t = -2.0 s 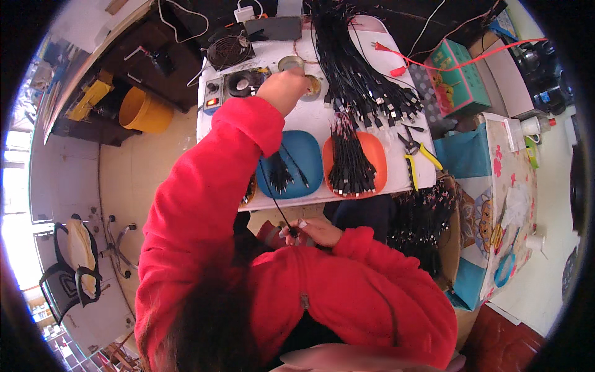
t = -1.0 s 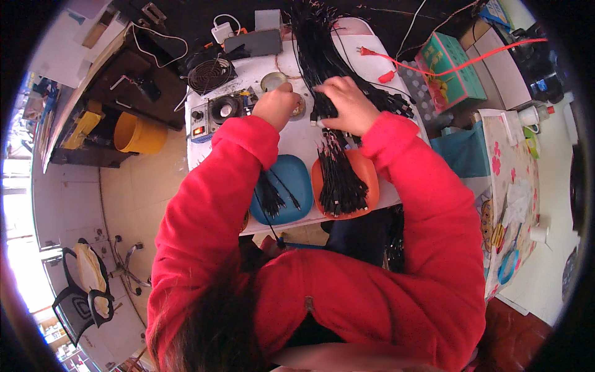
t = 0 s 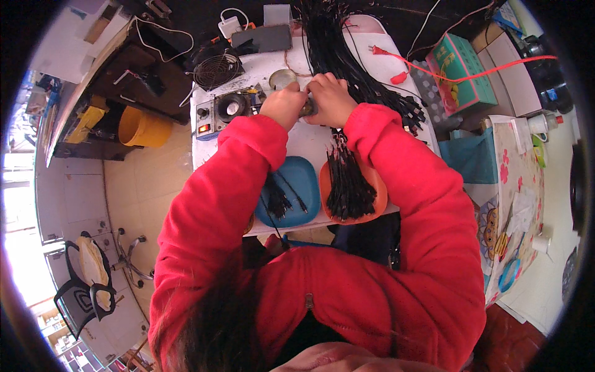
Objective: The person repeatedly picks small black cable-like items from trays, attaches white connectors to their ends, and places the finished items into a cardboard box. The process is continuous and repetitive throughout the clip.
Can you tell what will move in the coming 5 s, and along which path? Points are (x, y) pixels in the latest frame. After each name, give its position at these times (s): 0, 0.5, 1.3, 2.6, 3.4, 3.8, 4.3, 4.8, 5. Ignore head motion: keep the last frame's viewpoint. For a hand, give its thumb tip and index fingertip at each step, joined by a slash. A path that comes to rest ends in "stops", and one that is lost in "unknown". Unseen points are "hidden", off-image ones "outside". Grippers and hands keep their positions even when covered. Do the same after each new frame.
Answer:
black multi-head USB cable: (271, 219) (259, 225) (262, 214) (399, 293) (445, 227) hidden hidden hidden hidden
short black connector cable: hidden hidden hidden hidden hidden hidden (243, 170) (235, 252) (242, 257)
left hand: (299, 105)/(299, 101) (243, 108)/(243, 101) (224, 106)/(225, 105) (299, 304)/(312, 270) (226, 227)/(227, 218) (215, 205)/(217, 199) (204, 220)/(205, 213) (225, 248)/(228, 240) (238, 256)/(241, 250)
right hand: (309, 119)/(311, 93) (336, 141)/(333, 103) (357, 194)/(347, 158) (390, 306)/(386, 291) (444, 220)/(449, 219) (273, 218)/(276, 214) (237, 180)/(246, 176) (239, 248)/(243, 243) (248, 258)/(249, 249)

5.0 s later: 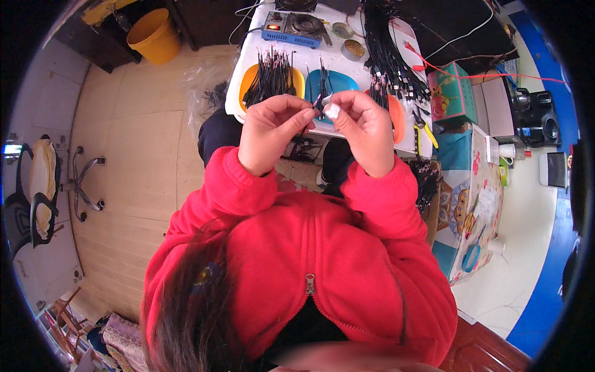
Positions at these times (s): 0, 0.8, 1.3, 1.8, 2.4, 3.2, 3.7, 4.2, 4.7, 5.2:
short black connector cable: (312, 113) (313, 125) (296, 107) (322, 114) (343, 136) (348, 143) (356, 135) (348, 128) (345, 122) (353, 134)
short black connector cable: (334, 92) (334, 92) (329, 90) (327, 133) (347, 140) (352, 145) (360, 135) (351, 128) (348, 121) hidden
short black connector cable: hidden hidden hidden hidden hidden hidden hidden hidden (389, 112) (358, 133)
left hand: (308, 113)/(311, 109) (309, 123)/(313, 119) (293, 106)/(298, 105) (320, 106)/(325, 102) (342, 137)/(345, 134) (343, 140)/(351, 140) (349, 136)/(357, 137) (345, 129)/(350, 131) (342, 120)/(346, 124) (360, 110)/(367, 109)
right hand: (327, 110)/(327, 106) (323, 113)/(317, 114) (330, 87)/(336, 87) (330, 117)/(328, 117) (355, 134)/(355, 132) (361, 134)/(353, 133) (368, 131)/(360, 128) (376, 117)/(370, 116) (392, 105)/(394, 107) (354, 145)/(358, 144)

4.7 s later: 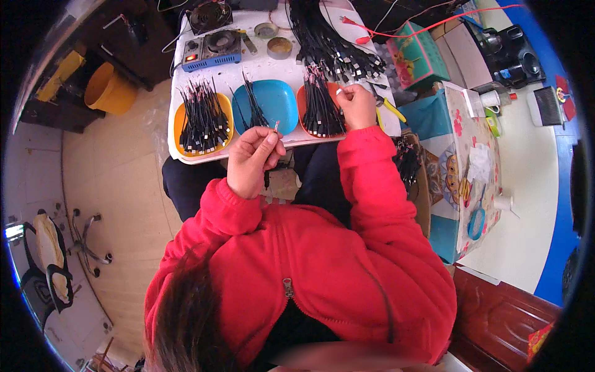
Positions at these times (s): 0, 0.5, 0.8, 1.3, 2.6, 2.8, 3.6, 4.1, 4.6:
short black connector cable: (276, 135) (276, 152) (276, 144) (285, 159) (272, 136) (271, 136) (311, 139) (297, 219) (278, 239)
short black connector cable: (338, 100) (286, 146) (280, 143) (287, 159) hidden hidden hidden hidden hidden
long black USB cable: hidden hidden hidden hidden hidden (320, 50) (338, 189) (308, 272) (296, 272)
left hand: (271, 135)/(278, 136) (274, 124)/(283, 119) (270, 144)/(279, 143) (279, 165)/(277, 159) (269, 140)/(276, 141) (268, 140)/(275, 141) (306, 100)/(318, 100) (292, 215)/(302, 219) (277, 215)/(292, 207)
right hand: (338, 92)/(342, 92) (290, 158)/(294, 156) (298, 152)/(302, 142) (297, 154)/(305, 155) (319, 54)/(327, 55) (317, 50)/(324, 51) (353, 223)/(356, 220) (352, 201)/(348, 190) (311, 216)/(311, 206)

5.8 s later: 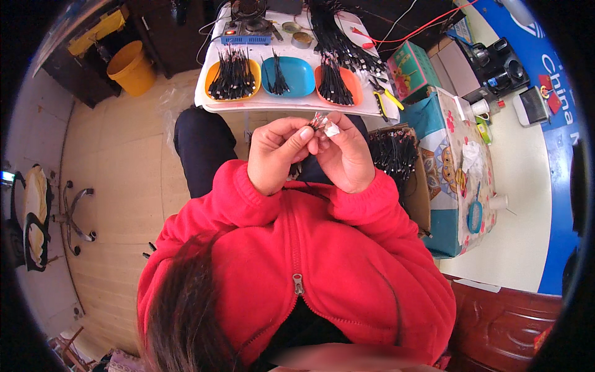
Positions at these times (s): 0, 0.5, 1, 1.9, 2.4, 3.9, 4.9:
short black connector cable: (311, 132) (319, 141) (318, 138) (306, 140) (309, 144) (314, 146) (311, 161)
long black USB cable: (309, 186) (305, 186) (304, 178) (293, 182) (295, 182) (309, 183) hidden
left hand: (308, 130)/(318, 129) (314, 142)/(324, 143) (313, 141)/(321, 142) (305, 139)/(309, 146) (305, 146)/(309, 152) (307, 148)/(310, 147) (305, 162)/(314, 163)
right hand: (333, 126)/(327, 126) (331, 128)/(323, 125) (327, 126)/(317, 119) (344, 111)/(347, 120) (328, 146)/(322, 131) (323, 149)/(325, 140) (323, 161)/(327, 156)

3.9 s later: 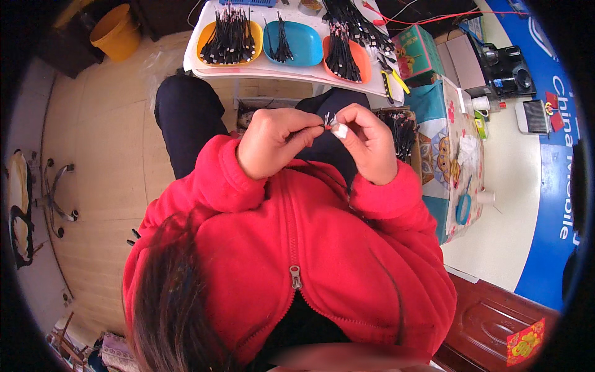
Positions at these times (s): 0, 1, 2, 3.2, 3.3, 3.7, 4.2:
short black connector cable: (324, 126) (322, 146) (324, 146) (329, 150) stops
left hand: (317, 129)/(319, 127) (316, 146)/(325, 148) (315, 141)/(323, 153) (320, 148)/(326, 147) (321, 148)/(326, 148) (321, 147)/(327, 160) (322, 151)/(330, 150)
right hand: (335, 131)/(338, 122) (336, 146)/(341, 141) (345, 149)/(350, 139) (343, 152)/(337, 147) (346, 150)/(336, 148) (343, 156)/(350, 148) (340, 153)/(339, 141)

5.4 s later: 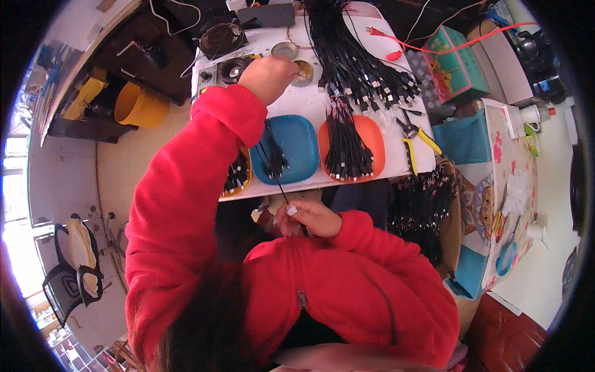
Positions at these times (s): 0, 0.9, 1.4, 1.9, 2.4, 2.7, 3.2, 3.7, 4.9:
long black USB cable: (281, 186) (283, 182) (285, 182) (259, 183) (254, 185) (253, 185) (258, 183) (282, 220) hidden
left hand: (296, 76)/(296, 72) (296, 73)/(297, 71) (300, 59)/(298, 58) (228, 73)/(228, 66) (223, 72)/(223, 70) (224, 73)/(225, 71) (226, 71)/(226, 70) (247, 139)/(246, 130) (309, 235)/(317, 224)
right hand: (290, 208)/(278, 224) (288, 201)/(279, 213) (289, 202)/(281, 213) (280, 206)/(270, 221) (269, 208)/(259, 221) (268, 208)/(259, 221) (273, 206)/(264, 222) (326, 239)/(325, 236) (439, 204)/(442, 207)

